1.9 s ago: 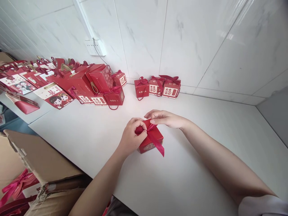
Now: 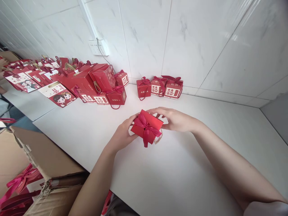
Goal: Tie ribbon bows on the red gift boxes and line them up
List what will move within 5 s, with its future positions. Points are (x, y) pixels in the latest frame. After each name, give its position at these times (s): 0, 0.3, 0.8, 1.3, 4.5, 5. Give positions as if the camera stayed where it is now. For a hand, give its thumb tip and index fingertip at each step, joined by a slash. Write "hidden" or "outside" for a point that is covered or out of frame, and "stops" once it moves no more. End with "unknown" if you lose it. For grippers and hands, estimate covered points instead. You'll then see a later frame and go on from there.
red gift box with pink bow and gold rope handle: (147, 127) (145, 126) (146, 124) (141, 127) hidden hidden
left hand: (142, 132)/(142, 114) (138, 130)/(139, 113) (146, 140)/(135, 110) (144, 138)/(132, 110) unknown
right hand: (159, 127)/(146, 114) (160, 122)/(146, 113) (154, 113)/(150, 109) (149, 124)/(143, 112) (154, 122)/(153, 118) (152, 120)/(151, 116)

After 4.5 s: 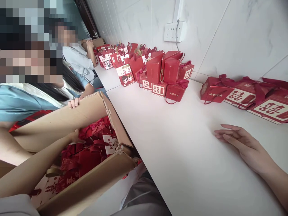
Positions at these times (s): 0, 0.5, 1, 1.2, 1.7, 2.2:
red gift box with dark red bow and red cord handle: (273, 104) (273, 104) (273, 104) (273, 104) (277, 95) (275, 100)
right hand: (226, 134)/(222, 127) (224, 130)/(220, 123) (222, 124)/(218, 120) (261, 99)/(260, 95) outside outside

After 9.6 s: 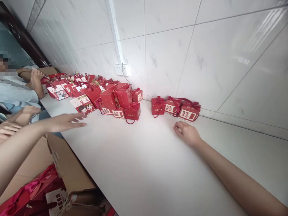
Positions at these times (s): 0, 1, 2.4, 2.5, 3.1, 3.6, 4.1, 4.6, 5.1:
red gift box with dark red bow and red cord handle: (189, 111) (189, 111) (164, 136) (165, 136) (165, 136) (167, 132) (167, 132) (166, 131) (162, 142)
left hand: (94, 127)/(94, 122) (175, 99)/(170, 96) (159, 136)/(155, 144) (158, 135)/(157, 144) (159, 139)/(159, 141) (154, 130)/(153, 123) (155, 130)/(152, 123) (154, 126)/(154, 118) (159, 139)/(159, 137)
right hand: (176, 126)/(177, 128) (193, 134)/(178, 119) (177, 139)/(177, 137) (178, 137)/(183, 139) (184, 128)/(193, 139) (106, 215)/(102, 184) outside/(97, 202) (170, 136)/(171, 121) (178, 152)/(170, 143)

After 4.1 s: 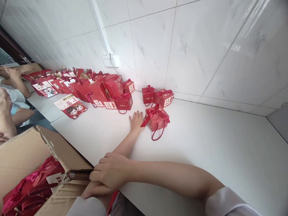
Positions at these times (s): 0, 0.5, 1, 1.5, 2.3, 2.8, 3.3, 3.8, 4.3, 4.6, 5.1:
red gift box with dark red bow and red cord handle: (157, 119) (156, 118) (152, 128) (153, 129) (155, 128) (148, 135) (150, 139) (151, 142) (151, 142) (151, 143) (152, 145)
left hand: (146, 118)/(143, 113) (143, 113)/(143, 106) (146, 123)/(147, 122) (146, 125)/(145, 126) (146, 118)/(151, 119) (146, 117)/(150, 119) (151, 132)/(145, 129) (151, 138)/(147, 131) (151, 138)/(145, 133) (151, 138)/(144, 134) (152, 140)/(147, 135)
right hand: (84, 205)/(94, 179) (157, 120)/(157, 106) (162, 132)/(155, 124) (148, 151)/(150, 146) (147, 147)/(140, 137) (163, 163)/(147, 152) (163, 142)/(156, 142) (156, 127)/(158, 131) (162, 131)/(164, 133) (158, 121)/(156, 125) (155, 123)/(155, 134)

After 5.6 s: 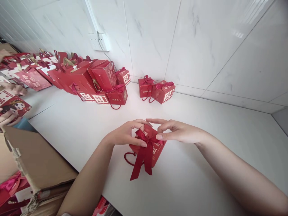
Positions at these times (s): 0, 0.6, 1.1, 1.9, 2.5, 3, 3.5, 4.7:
red gift box with dark red bow and red cord handle: (148, 146) (147, 142) (145, 145) (148, 142) (150, 139) (149, 139) (149, 140) (148, 142)
left hand: (147, 145)/(144, 141) (149, 142)/(147, 141) (146, 146)/(146, 139) (141, 146)/(119, 150) (153, 132)/(147, 118) (153, 135)/(151, 126) (145, 122)/(147, 119) (144, 128)/(131, 133)
right hand: (157, 138)/(160, 144) (157, 138)/(160, 142) (156, 138)/(163, 140) (157, 133)/(160, 138) (157, 125)/(155, 135) (159, 132)/(162, 137) (160, 120)/(157, 123) (159, 134)/(172, 135)

